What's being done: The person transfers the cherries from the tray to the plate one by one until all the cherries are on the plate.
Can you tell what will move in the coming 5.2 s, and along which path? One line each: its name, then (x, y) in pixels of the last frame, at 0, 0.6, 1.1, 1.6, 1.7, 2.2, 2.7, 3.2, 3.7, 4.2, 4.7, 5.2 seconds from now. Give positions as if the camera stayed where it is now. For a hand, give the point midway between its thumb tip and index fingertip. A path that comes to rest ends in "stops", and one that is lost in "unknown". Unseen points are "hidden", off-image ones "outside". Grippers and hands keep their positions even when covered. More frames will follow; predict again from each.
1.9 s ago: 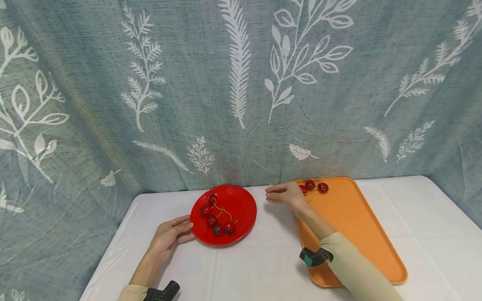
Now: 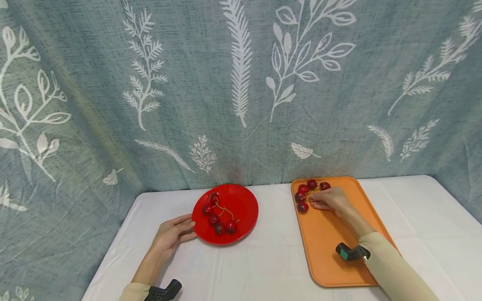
red cherry with stem: (304, 189) (304, 189) (303, 189) (302, 189) (303, 188) (308, 178) (299, 173) (277, 180) (257, 192) (241, 205) (229, 212) (227, 212)
right hand: (298, 194) (298, 194) (293, 193) (295, 194) (296, 192) (303, 183) (295, 179) (275, 186) (256, 198) (239, 209) (228, 215) (227, 216)

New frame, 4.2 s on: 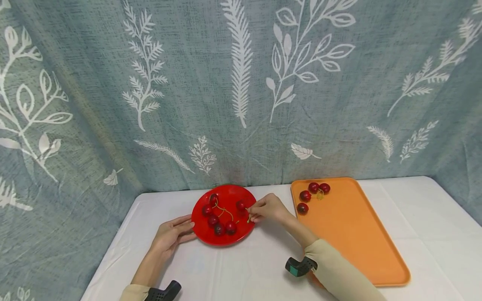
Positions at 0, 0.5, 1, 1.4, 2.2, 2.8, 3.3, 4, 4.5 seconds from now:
red cherry with stem: (241, 206) (229, 213) (227, 213) (232, 209) stops
red cherry with stem: (305, 196) (305, 196) (305, 196) (305, 196) (305, 196) (305, 196) (307, 191) (306, 174) (306, 174)
right hand: (239, 210) (228, 217) (227, 217) (237, 208) (286, 187) (303, 189) (304, 190) (303, 179) (302, 178)

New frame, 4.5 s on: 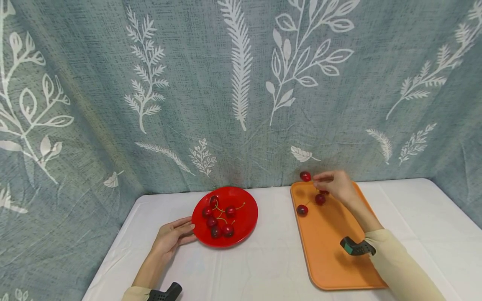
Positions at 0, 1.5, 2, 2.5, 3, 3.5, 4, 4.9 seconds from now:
red cherry with stem: (305, 176) (248, 207) (235, 220) (223, 218) stops
right hand: (302, 180) (246, 209) (229, 216) (224, 217) (226, 214) (241, 199) (276, 188) (294, 205)

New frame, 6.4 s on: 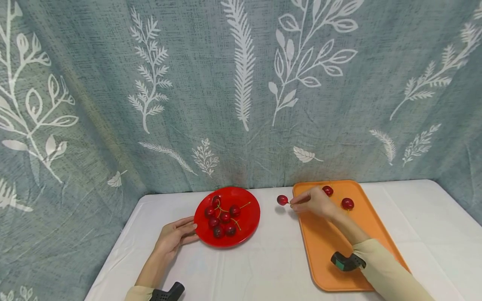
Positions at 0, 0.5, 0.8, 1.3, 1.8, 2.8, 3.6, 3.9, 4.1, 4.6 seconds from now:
dark red cherry with stem: (282, 200) (257, 204) (246, 212) (235, 217) stops
red cherry with stem: (347, 204) (347, 204) (347, 204) (347, 204) (347, 204) (347, 204) (347, 204) (345, 200) (343, 200) (340, 191)
right hand: (281, 203) (257, 208) (245, 214) (234, 219) (237, 216) (307, 184) (341, 211) (337, 209) (334, 209) (330, 197)

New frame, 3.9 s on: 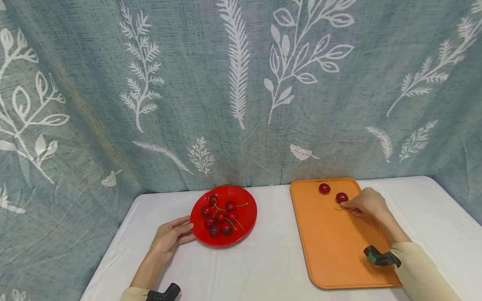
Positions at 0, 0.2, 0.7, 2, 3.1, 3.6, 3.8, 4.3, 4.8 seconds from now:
red cherry with stem: (342, 198) (340, 198) (337, 189) (271, 189) (226, 193) (221, 203) stops
right hand: (334, 207) (331, 206) (326, 195) (268, 192) (225, 192) (220, 196) (222, 193) (242, 181) (287, 168)

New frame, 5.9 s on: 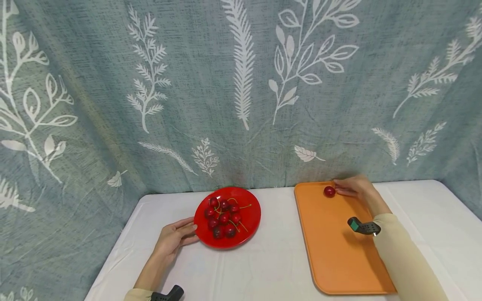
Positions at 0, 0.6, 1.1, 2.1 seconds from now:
red cherry with stem: (329, 191) (329, 190) (301, 200) (246, 222)

